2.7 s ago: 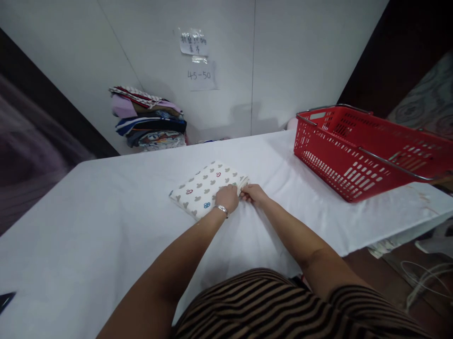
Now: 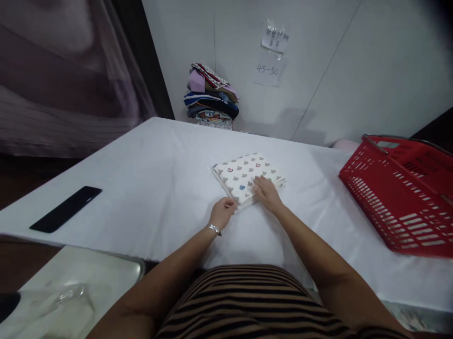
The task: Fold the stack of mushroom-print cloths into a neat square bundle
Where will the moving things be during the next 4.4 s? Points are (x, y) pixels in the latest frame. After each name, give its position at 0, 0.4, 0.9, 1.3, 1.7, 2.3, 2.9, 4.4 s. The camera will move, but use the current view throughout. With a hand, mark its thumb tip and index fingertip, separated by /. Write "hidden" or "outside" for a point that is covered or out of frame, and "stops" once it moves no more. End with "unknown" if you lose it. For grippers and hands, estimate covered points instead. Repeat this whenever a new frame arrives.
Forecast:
left hand: (236, 205)/(235, 204) (239, 204)/(238, 201) (236, 199)/(238, 198) (235, 190)/(237, 186) (236, 190)/(238, 187) (241, 183)/(241, 179) (241, 184)/(241, 179) (239, 174)/(235, 168)
right hand: (254, 190)/(251, 185) (249, 208)/(245, 203) (243, 206)/(242, 202) (242, 206)/(242, 201) (242, 205)/(244, 202) (241, 203)/(241, 203) (240, 202)/(242, 206) (244, 205)/(245, 212)

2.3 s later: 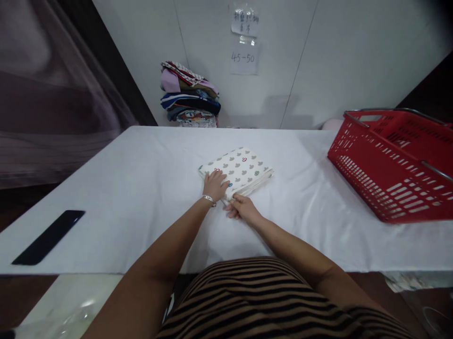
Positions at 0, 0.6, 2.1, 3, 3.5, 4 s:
left hand: (228, 181)/(228, 176) (229, 182)/(229, 176) (226, 172)/(222, 166) (229, 176)/(226, 167) (229, 176)/(226, 167) (239, 182)/(235, 173)
right hand: (229, 201)/(230, 202) (229, 201)/(231, 204) (233, 203)/(235, 209) (231, 198)/(232, 203) stops

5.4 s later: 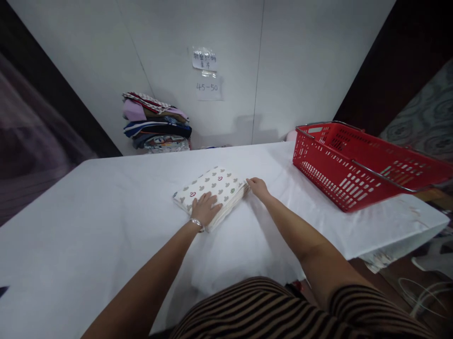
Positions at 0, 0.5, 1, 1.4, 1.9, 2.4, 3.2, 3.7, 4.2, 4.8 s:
left hand: (221, 205)/(216, 197) (226, 213)/(223, 201) (226, 214)/(223, 201) (225, 214)/(222, 201) (219, 201)/(216, 195) (206, 202)/(198, 193) (203, 202)/(196, 193) unknown
right hand: (247, 180)/(247, 184) (241, 182)/(243, 183) (243, 184)/(245, 185) (211, 191)/(212, 179) (216, 191)/(219, 180) (212, 184)/(213, 175) (225, 171)/(227, 169) (235, 187)/(241, 191) (245, 194)/(244, 196) (242, 211)/(241, 208)

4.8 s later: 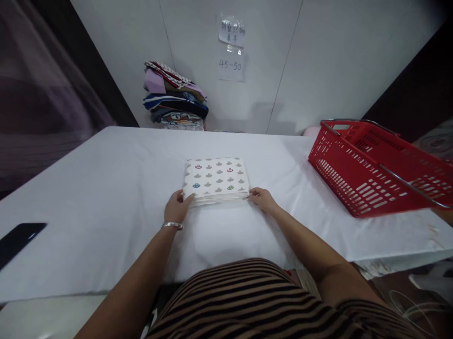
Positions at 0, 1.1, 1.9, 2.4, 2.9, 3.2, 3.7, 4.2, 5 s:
left hand: (193, 195)/(183, 191) (189, 193)/(184, 192) (183, 199)/(182, 194) (190, 202)/(185, 193) (185, 202)/(185, 196) (182, 205)/(183, 202) (180, 203)/(183, 201) (205, 188)/(198, 178) (214, 175)/(205, 167)
right hand: (250, 197)/(249, 194) (244, 188)/(250, 195) (244, 187)/(243, 186) (230, 201)/(228, 188) (233, 203)/(228, 189) (234, 201)/(229, 189) (234, 202)/(228, 190) (235, 204)/(229, 191) (224, 176)/(230, 166)

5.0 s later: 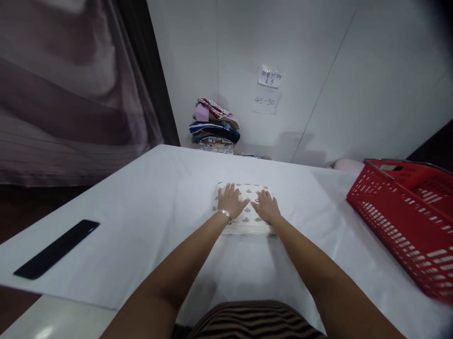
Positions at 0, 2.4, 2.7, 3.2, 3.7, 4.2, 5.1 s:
folded mushroom-print cloth stack: (245, 207) (237, 208) (233, 207) (236, 212) (252, 227) stops
left hand: (245, 201)/(235, 191) (216, 205)/(209, 199) (213, 198)/(206, 193) (209, 200)/(201, 198) (224, 193)/(223, 200) (222, 227)/(222, 230) (224, 205)/(224, 213)
right hand: (253, 203)/(259, 193) (271, 218)/(269, 219) (267, 200)/(264, 199) (253, 203)/(259, 197) (280, 227)/(281, 236) (247, 230)/(240, 225) (232, 222)/(229, 219)

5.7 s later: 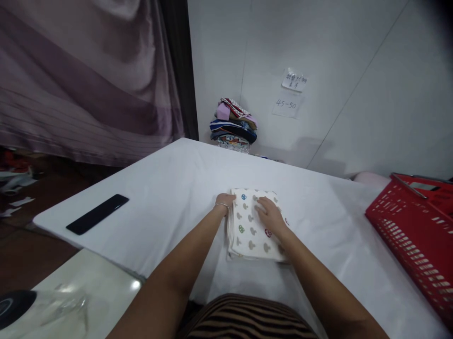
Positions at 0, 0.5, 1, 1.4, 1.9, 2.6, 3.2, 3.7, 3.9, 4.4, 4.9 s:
left hand: (235, 198)/(234, 201) (237, 194)/(234, 196) (236, 201)/(232, 210) (237, 218)/(232, 225) (234, 219)/(232, 226) (233, 219)/(230, 224) (234, 218)/(230, 226) (238, 208)/(235, 212) (235, 209)/(233, 212) (235, 202)/(233, 205) (237, 197)/(234, 201)
right hand: (258, 210)/(254, 203) (260, 214)/(258, 207) (244, 229)/(239, 224) (242, 231)/(237, 225) (237, 226)/(237, 228) (238, 227)/(237, 231) (256, 219)/(252, 213) (265, 220)/(267, 210) (265, 220)/(266, 210) (265, 220)/(266, 210) (254, 205)/(254, 195)

